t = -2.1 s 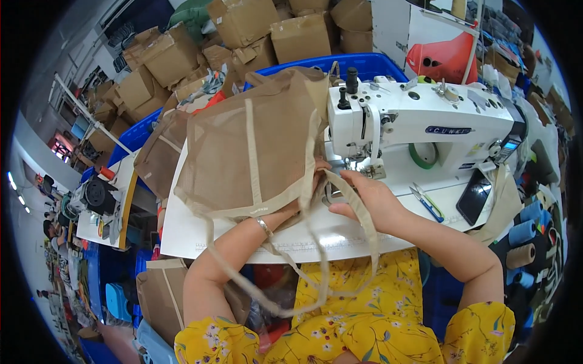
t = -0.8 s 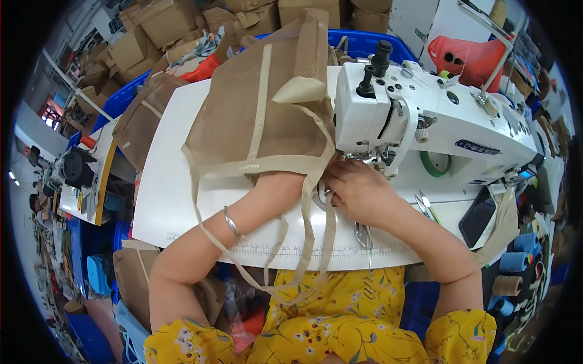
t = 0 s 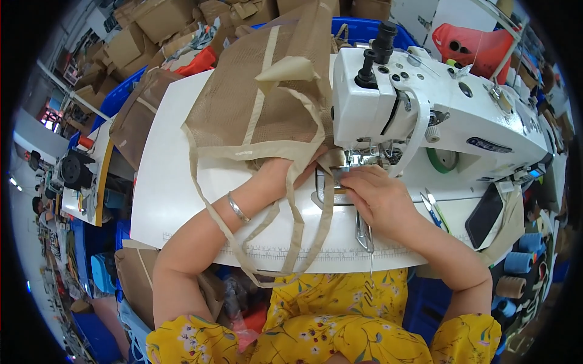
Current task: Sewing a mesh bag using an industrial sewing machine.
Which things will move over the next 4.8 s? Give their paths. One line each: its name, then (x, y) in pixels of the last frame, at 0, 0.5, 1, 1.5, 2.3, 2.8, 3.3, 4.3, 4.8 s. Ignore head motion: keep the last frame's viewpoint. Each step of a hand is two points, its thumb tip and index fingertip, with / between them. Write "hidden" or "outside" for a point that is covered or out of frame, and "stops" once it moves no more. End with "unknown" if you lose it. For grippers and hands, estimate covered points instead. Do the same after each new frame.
brown mesh bag with beige straps: (269, 96) (263, 99) (259, 116) (268, 102) (280, 91) (283, 95) (289, 94) (292, 87) (292, 87)
left hand: (313, 163)/(325, 148) (307, 161)/(318, 147) (311, 182)/(320, 170) (316, 172)/(332, 155) (332, 167)/(346, 159) (336, 178)/(348, 165) (325, 175)/(346, 165) (334, 183)/(348, 173) (336, 175)/(342, 167)
right hand: (354, 196)/(350, 184) (322, 205)/(324, 176) (325, 212)/(336, 189) (346, 211)/(347, 203) (369, 164)/(376, 160) (366, 172)/(383, 159) (371, 168)/(376, 162) (373, 165)/(381, 162) (364, 170)/(378, 153)

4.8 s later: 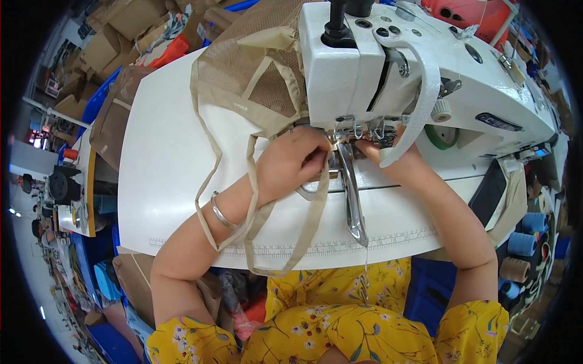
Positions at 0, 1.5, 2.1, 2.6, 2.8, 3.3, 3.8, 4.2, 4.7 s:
brown mesh bag with beige straps: (262, 64) (265, 63) (270, 60) (275, 61) stops
left hand: (322, 157)/(327, 148) (319, 171)/(330, 159) (320, 173)/(321, 164) (319, 177)/(319, 171) (317, 179)/(317, 173) (316, 175)/(318, 170) (318, 174)/(323, 170) (319, 172)/(324, 168) (323, 179)/(328, 170)
right hand: (353, 149)/(369, 128) (364, 152)/(375, 138) (359, 152)/(357, 142) (366, 149)/(358, 142) (365, 149)/(358, 140) (368, 150)/(363, 137) (400, 139)/(393, 139) (406, 123)/(404, 126) (398, 134)/(401, 135)

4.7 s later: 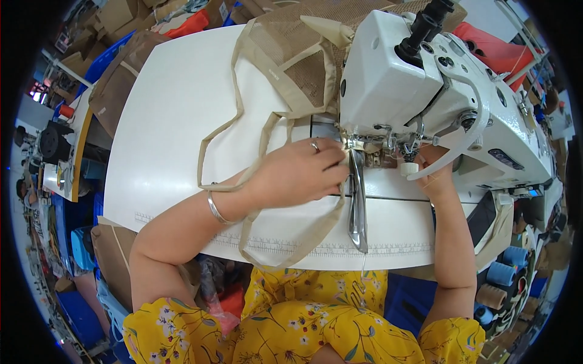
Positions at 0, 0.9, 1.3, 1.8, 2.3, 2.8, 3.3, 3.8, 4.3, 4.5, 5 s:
brown mesh bag with beige straps: (305, 53) (307, 51) (307, 49) (308, 44) (307, 44) (304, 43) (305, 41) (304, 41) (304, 39) (305, 40) (308, 41)
left hand: (329, 180)/(336, 172) (327, 188)/(341, 178) (329, 185)/(340, 176) (325, 184)/(341, 175) (326, 185)/(343, 174) (326, 185)/(341, 176) (326, 181)/(344, 174) (329, 180)/(344, 172) (333, 178)/(344, 171) (334, 177)/(345, 167) (337, 174)/(347, 160)
right hand: (408, 150)/(410, 151) (368, 152)/(369, 141) (366, 159)/(371, 142) (363, 157)/(366, 140) (386, 163)/(372, 150) (378, 167)/(377, 153) (375, 163)/(377, 153) (375, 161)/(381, 151) (384, 155)/(379, 150) (385, 148)/(381, 144) (383, 157)/(399, 146)

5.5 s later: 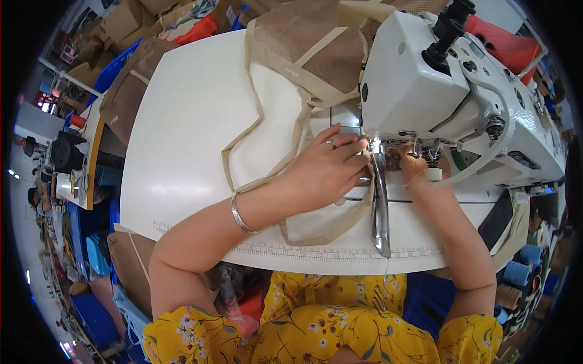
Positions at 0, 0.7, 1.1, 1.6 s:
brown mesh bag with beige straps: (319, 41) (323, 28) (335, 18) outside
left hand: (359, 175)/(367, 159) (341, 116)/(352, 87) (347, 86)/(355, 77) outside
right hand: (400, 162)/(412, 151) (397, 156)/(410, 135) (395, 159)/(403, 139) (395, 159)/(396, 140)

